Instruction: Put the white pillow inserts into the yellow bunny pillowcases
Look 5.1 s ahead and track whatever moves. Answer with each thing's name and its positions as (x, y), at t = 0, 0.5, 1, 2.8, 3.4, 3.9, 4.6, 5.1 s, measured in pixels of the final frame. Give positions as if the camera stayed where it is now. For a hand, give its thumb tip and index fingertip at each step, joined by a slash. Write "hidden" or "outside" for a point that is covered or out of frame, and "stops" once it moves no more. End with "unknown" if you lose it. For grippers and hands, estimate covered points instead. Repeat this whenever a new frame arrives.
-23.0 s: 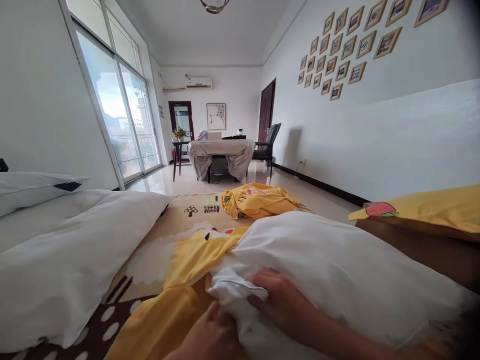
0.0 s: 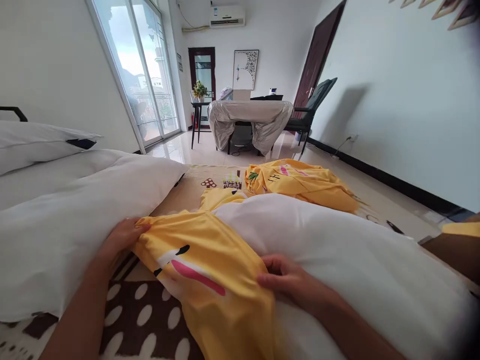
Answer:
yellow bunny pillowcase: (210, 275) (214, 273) (221, 271) (212, 264) (205, 278) (196, 294) (178, 288) (181, 275)
white pillow insert: (341, 270) (375, 270) (386, 285) (366, 277) (376, 322) (359, 334) (375, 357) (345, 312)
right hand: (258, 281)/(244, 282) (270, 282)/(247, 256) (271, 284)/(246, 264) (254, 272)/(246, 266) (244, 310)/(230, 287) outside outside (246, 356)/(242, 342)

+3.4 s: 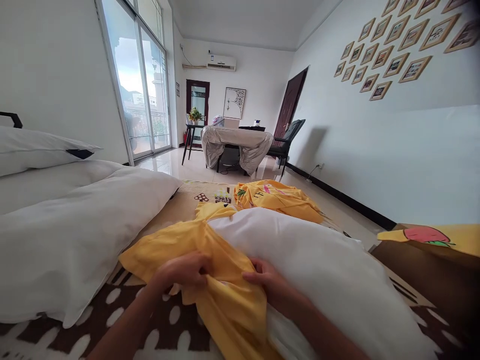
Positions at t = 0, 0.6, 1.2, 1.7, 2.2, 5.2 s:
yellow bunny pillowcase: (210, 268) (203, 280) (193, 270) (190, 266) (190, 259) (202, 270)
white pillow insert: (319, 275) (312, 286) (315, 286) (306, 280) hidden (293, 250)
left hand: (201, 286)/(199, 284) (190, 283)/(187, 276) (238, 306)/(256, 294) (233, 276)/(228, 284) (214, 296)/(219, 306) (197, 236)/(194, 221)
right hand: (243, 280)/(230, 272) (281, 346)/(276, 346) (265, 317)/(256, 327) (242, 325)/(239, 317) unknown

